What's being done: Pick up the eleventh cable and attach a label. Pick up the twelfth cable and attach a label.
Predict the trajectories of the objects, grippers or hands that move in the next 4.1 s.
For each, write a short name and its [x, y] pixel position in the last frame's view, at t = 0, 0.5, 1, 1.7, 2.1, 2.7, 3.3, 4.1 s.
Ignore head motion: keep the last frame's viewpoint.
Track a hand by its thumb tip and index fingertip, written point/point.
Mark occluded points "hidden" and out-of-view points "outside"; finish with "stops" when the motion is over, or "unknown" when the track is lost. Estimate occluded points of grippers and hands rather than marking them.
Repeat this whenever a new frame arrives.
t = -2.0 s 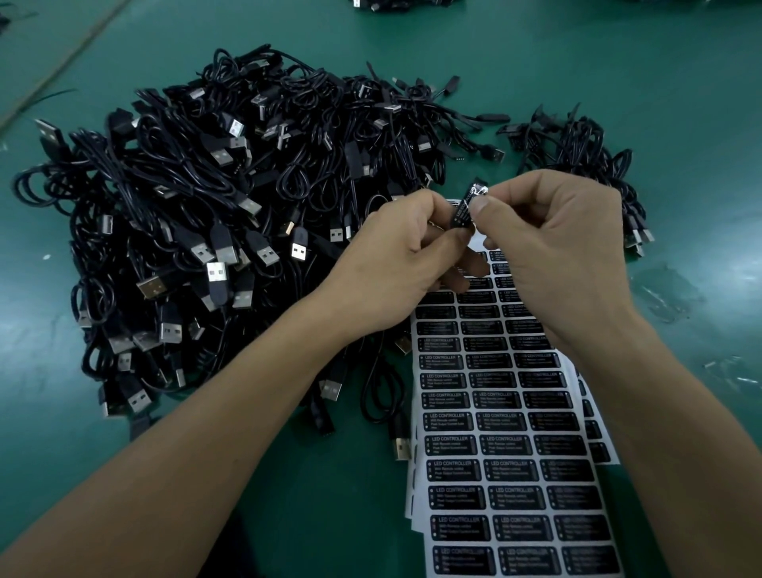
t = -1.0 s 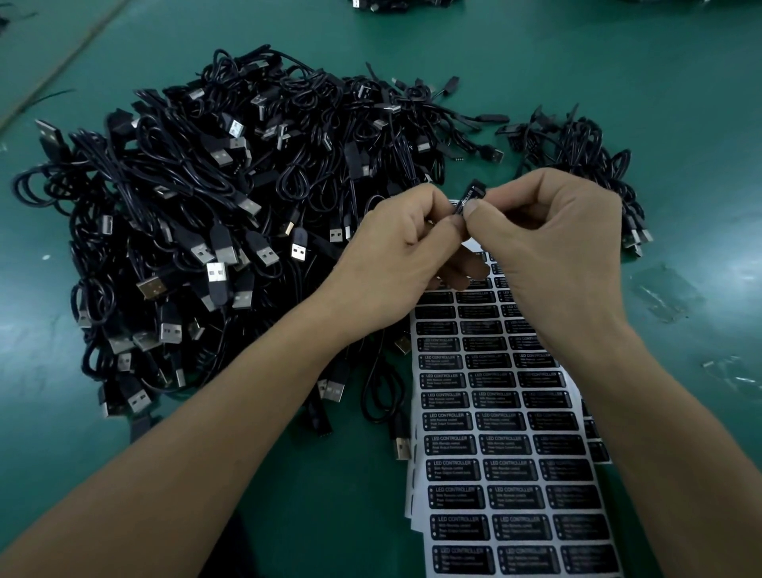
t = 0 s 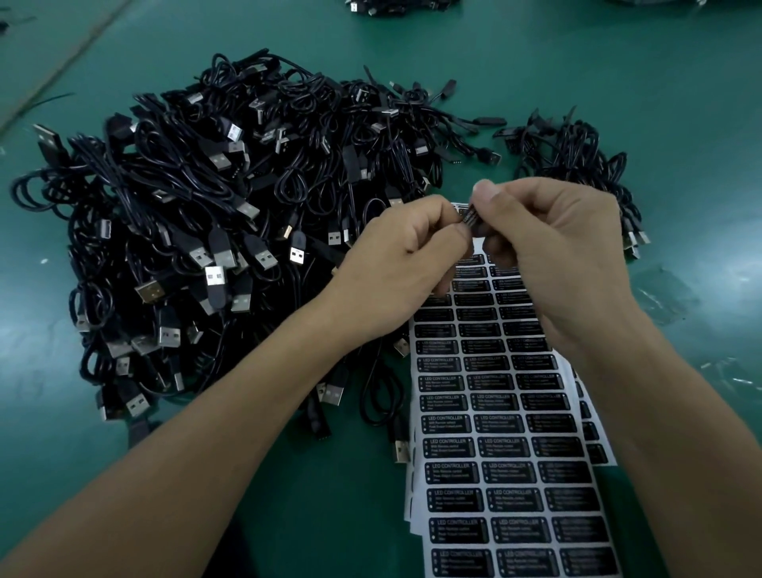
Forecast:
bundled black USB cable: [387, 336] [385, 295] [377, 267] [606, 152] [605, 161] stops
bundled black USB cable: hidden hidden hidden hidden hidden [387, 193] [380, 256] [383, 322]
sheet of black labels: [497, 408] [497, 408] [497, 408] [497, 408] [497, 408] [497, 408] [497, 408] [473, 388]
small black label: [473, 216] [417, 144] [495, 108] [581, 67] [558, 82] stops
left hand: [465, 229]/[462, 259] [415, 153]/[440, 212] [351, 147]/[348, 163] [328, 146]/[338, 150] [328, 157]/[335, 159] [355, 156]/[378, 164] [335, 106]/[372, 161] [418, 199]/[427, 243]
right hand: [474, 189]/[470, 208] [430, 206]/[426, 246] [364, 283]/[378, 291] [635, 130]/[625, 162] [466, 145]/[465, 144] [404, 150]/[405, 181] [396, 262]/[390, 279] [423, 295]/[450, 247]

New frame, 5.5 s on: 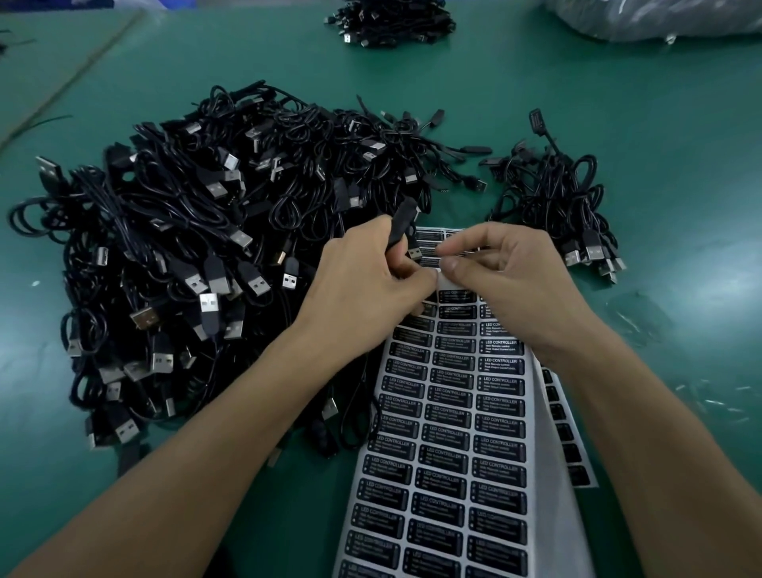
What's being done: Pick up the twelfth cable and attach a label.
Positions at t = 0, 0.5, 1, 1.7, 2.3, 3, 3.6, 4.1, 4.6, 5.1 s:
bundled black USB cable: [351, 369] [335, 355] [339, 348] [329, 347] [320, 353] [348, 373] [349, 367] [364, 357] stops
small black label: [421, 307] [431, 258] [424, 258] [443, 247] [444, 245] [441, 228] [430, 232] [450, 222] [439, 230] [439, 233]
left hand: [427, 270]/[391, 264] [409, 254]/[374, 247] [415, 254]/[371, 239] [388, 206]/[378, 214] [405, 203]/[389, 231] [415, 272]/[408, 292] [424, 265]/[418, 283] [430, 253]/[431, 249] [427, 252]/[437, 254] [437, 263]/[447, 260]
right hand: [439, 261]/[438, 253] [445, 264]/[439, 254] [426, 264]/[432, 249] [440, 243]/[441, 256] [450, 235]/[445, 247] [442, 226]/[438, 236] [438, 233]/[430, 239] [458, 220]/[453, 227] [446, 228]/[441, 235] [447, 223]/[446, 233]

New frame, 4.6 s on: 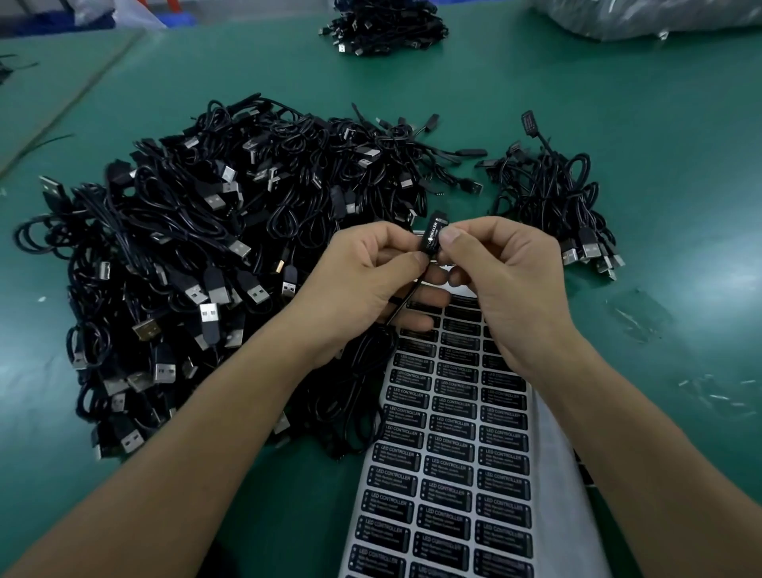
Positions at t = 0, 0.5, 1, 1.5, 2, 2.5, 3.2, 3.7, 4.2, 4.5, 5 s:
bundled black USB cable: [366, 358] [367, 359] [369, 359] [368, 361] [367, 362] [367, 362] [370, 369] [369, 371] [372, 375] [369, 339] [409, 301]
small black label: [435, 235] [435, 238] [436, 237] [435, 240] [434, 241] [435, 241] [432, 240] [438, 239] [442, 247] [406, 202] [469, 139]
left hand: [424, 257]/[434, 258] [434, 267]/[444, 263] [433, 268]/[444, 264] [433, 269]/[443, 265] [435, 271]/[444, 266] [433, 271]/[442, 266] [430, 263]/[428, 274] [431, 266]/[430, 276] [444, 260]/[426, 291] [412, 208]/[404, 251] [303, 164]/[319, 191]
right hand: [442, 232]/[436, 239] [442, 227]/[441, 237] [441, 228]/[441, 236] [439, 229]/[438, 240] [441, 230]/[439, 238] [439, 231]/[438, 240] [430, 246]/[434, 249] [429, 243]/[446, 213] [444, 228]/[435, 240] [406, 254]/[398, 221] [403, 262]/[399, 294]

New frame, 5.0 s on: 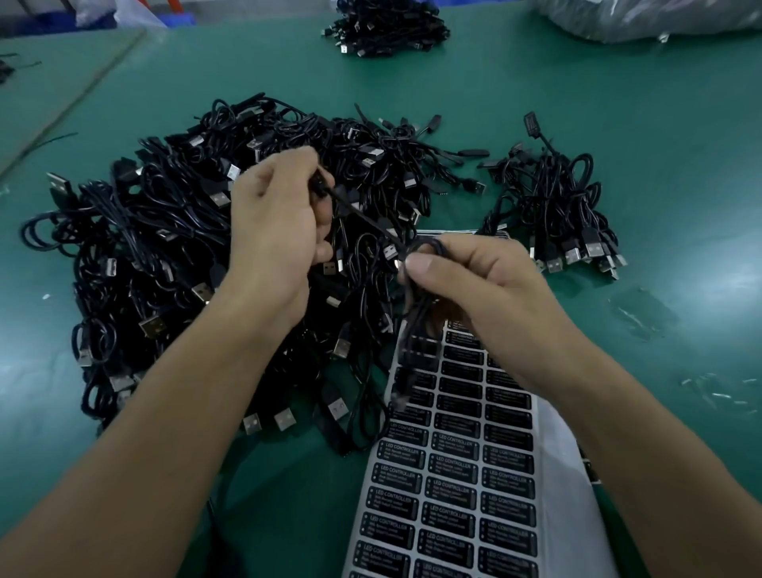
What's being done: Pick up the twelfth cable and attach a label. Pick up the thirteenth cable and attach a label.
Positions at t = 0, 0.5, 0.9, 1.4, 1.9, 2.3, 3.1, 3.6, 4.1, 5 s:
bundled black USB cable: [419, 298] [569, 179] [569, 189] [569, 202] stops
bundled black USB cable: hidden hidden hidden [345, 258] [371, 219] [345, 277] [355, 359] [349, 354] [355, 380] [346, 350]
sheet of black labels: [456, 420] [456, 420] [456, 420] [456, 420] [456, 420] [456, 420] [448, 418] [450, 408] [440, 412] [443, 417]
small black label: [474, 140] [523, 90] hidden hidden hidden hidden hidden hidden hidden hidden
small black label: hidden [429, 294] [429, 294] [429, 294] [429, 294] hidden hidden [419, 271] hidden hidden
left hand: [310, 164]/[327, 190] [302, 174]/[297, 177] [320, 195]/[305, 181] [305, 220]/[302, 184] [302, 151]/[342, 195] [358, 135]/[397, 190] [436, 242]/[404, 272] [433, 278]/[379, 248] [431, 278]/[398, 268] [404, 273]/[374, 254]
right hand: [409, 261]/[405, 293] [551, 153]/[554, 140] [520, 152]/[542, 140] [324, 239]/[358, 252] [373, 156]/[365, 167] [341, 222]/[319, 252] [438, 307]/[455, 288] [440, 261]/[437, 249] [433, 267]/[437, 251] [438, 269]/[446, 258]

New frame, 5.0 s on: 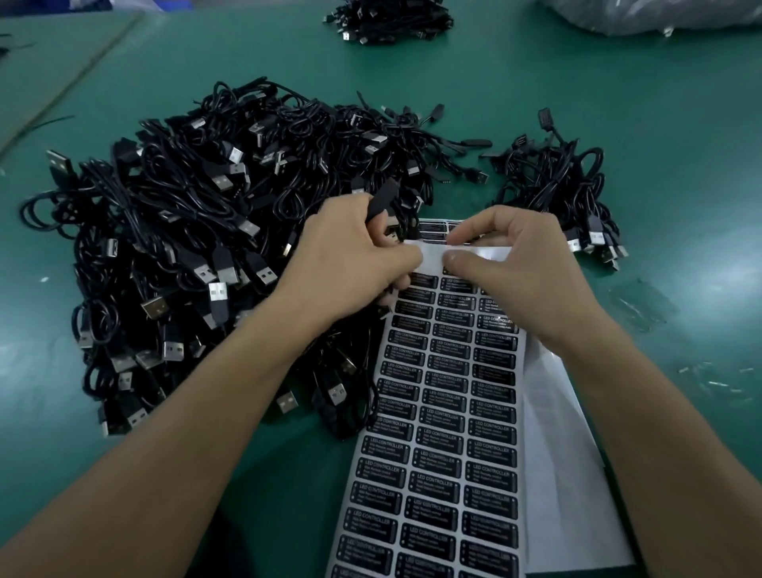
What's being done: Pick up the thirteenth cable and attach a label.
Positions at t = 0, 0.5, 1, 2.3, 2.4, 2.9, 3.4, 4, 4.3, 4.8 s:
bundled black USB cable: [348, 334] [331, 313] [340, 300] [372, 310] [372, 309] [378, 310] [382, 309] stops
small black label: hidden [416, 243] [430, 229] [437, 215] stops
left hand: [406, 258]/[377, 238] [401, 245]/[358, 217] [380, 198]/[385, 225] [434, 251]/[435, 247] [436, 256]/[438, 249] [441, 257]/[439, 247] [446, 256]/[441, 248] [446, 253]/[443, 247] stops
right hand: [440, 255]/[448, 244] [429, 250]/[440, 228] [437, 229]/[434, 237] [442, 219]/[443, 211] [441, 219]/[441, 214] [443, 221]/[437, 222] [443, 217]/[445, 214] stops

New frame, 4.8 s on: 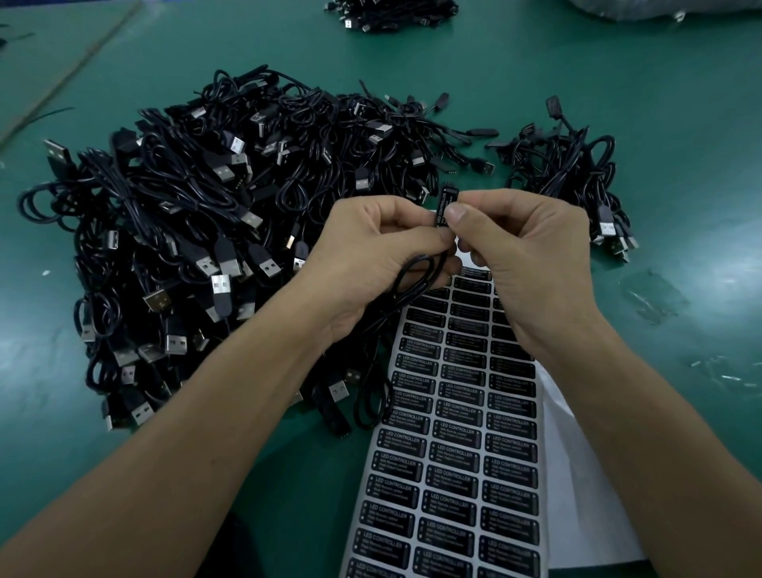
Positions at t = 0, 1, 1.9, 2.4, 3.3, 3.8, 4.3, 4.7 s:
bundled black USB cable: [391, 299] [390, 304] [389, 303] [392, 305] [393, 310] [380, 304] [366, 278] [371, 261]
small black label: [446, 206] [449, 211] [445, 209] [448, 209] [459, 207] [449, 218] [411, 164] hidden
left hand: [453, 240]/[445, 237] [453, 246]/[450, 242] [452, 241]/[447, 241] [445, 245]/[444, 246] [453, 253]/[453, 255] [449, 239]/[436, 245] [412, 170]/[402, 207] [311, 136]/[319, 162]
right hand: [450, 209]/[452, 202] [453, 208]/[455, 205] [448, 211]/[449, 205] [444, 215]/[452, 207] [439, 215]/[445, 215] [459, 194]/[444, 237] [429, 194]/[394, 273] [350, 295]/[349, 289]

